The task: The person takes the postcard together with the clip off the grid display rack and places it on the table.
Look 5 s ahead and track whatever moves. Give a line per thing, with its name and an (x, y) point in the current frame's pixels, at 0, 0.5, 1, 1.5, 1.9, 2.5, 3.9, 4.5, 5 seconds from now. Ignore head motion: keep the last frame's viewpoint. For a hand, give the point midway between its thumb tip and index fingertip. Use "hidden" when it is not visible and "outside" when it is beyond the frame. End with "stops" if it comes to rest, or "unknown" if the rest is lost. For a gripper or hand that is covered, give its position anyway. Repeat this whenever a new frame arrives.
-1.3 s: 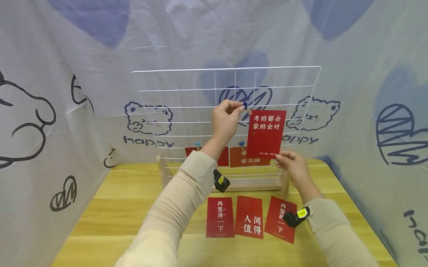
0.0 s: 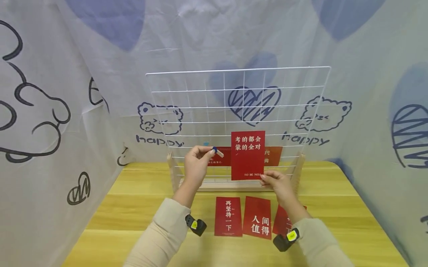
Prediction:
red postcard reading 考的都会 蒙的全对: (248, 156) (238, 165) (229, 174) (219, 186) (212, 197) (204, 206) (197, 220) stops
dark blue heart clip: (217, 151) (205, 170) (189, 184) (181, 200) (170, 216) (160, 236) (160, 251) stops
left hand: (212, 149) (202, 167) (187, 181) (179, 197) (170, 211) (160, 231) (158, 246) (158, 246) (155, 243)
right hand: (257, 173) (248, 181) (241, 190) (231, 201) (224, 209) (216, 217) (210, 227) stops

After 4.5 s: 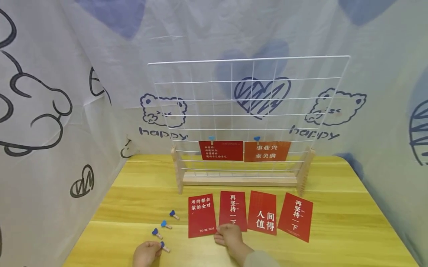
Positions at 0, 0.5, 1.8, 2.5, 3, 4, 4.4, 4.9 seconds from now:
left hand: (162, 240) (160, 237) (190, 177) (200, 153) (203, 140) (213, 135) stops
right hand: (216, 224) (216, 223) (228, 187) (239, 165) (241, 160) (240, 158) stops

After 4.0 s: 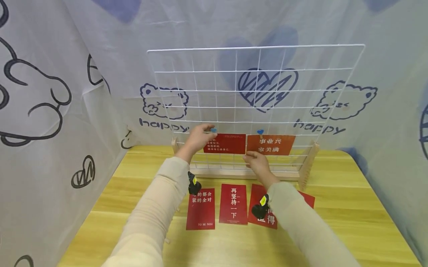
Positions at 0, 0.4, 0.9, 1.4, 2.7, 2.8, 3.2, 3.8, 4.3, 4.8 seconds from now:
red landscape postcard with small text: (224, 144) (224, 144) (224, 146) (224, 148) (221, 164) (221, 166) (225, 173) (226, 188) (226, 198) (225, 212)
light blue heart clip: (214, 131) (213, 132) (213, 134) (213, 135) (204, 141) (203, 144) (199, 152) (191, 171) (185, 187) (179, 200)
left hand: (215, 129) (214, 129) (214, 129) (214, 129) (204, 135) (203, 137) (198, 147) (190, 165) (183, 179) (178, 191)
right hand: (242, 153) (241, 152) (240, 152) (240, 155) (239, 169) (239, 170) (243, 179) (245, 191) (245, 201) (244, 214)

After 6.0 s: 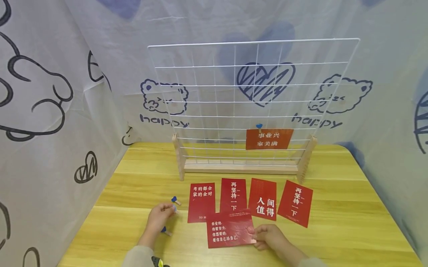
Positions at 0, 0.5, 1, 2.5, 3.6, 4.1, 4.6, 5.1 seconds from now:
red landscape postcard with small text: (231, 229) (232, 236) stops
left hand: (176, 203) (175, 209) (175, 209) (174, 207) (206, 178) (219, 171) (232, 162) (241, 146)
right hand: (248, 230) (251, 237) (252, 241) (252, 231) (262, 193) (271, 178) (277, 165) (281, 155)

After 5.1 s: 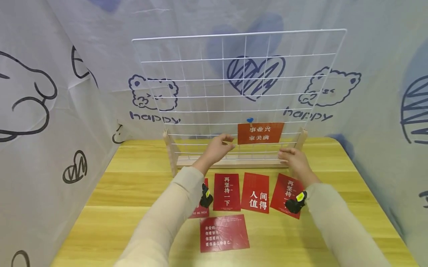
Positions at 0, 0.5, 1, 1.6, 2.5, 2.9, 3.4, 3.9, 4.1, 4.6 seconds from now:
orange postcard reading 事业兴 家美满: (259, 133) (259, 133) (259, 133) (259, 133) (261, 135) (260, 137) (262, 142) (263, 148) (263, 150) (262, 160)
medium blue heart clip: (250, 122) (250, 122) (250, 122) (250, 122) (250, 122) (249, 123) (248, 123) (243, 128) (241, 135) (231, 145)
left hand: (232, 142) (239, 129) (246, 122) (250, 121) (248, 119) (248, 120) (246, 119) (241, 126) (238, 131) (227, 142)
right hand: (273, 149) (277, 143) (277, 140) (275, 138) (274, 139) (274, 142) (276, 147) (276, 155) (276, 159) (276, 168)

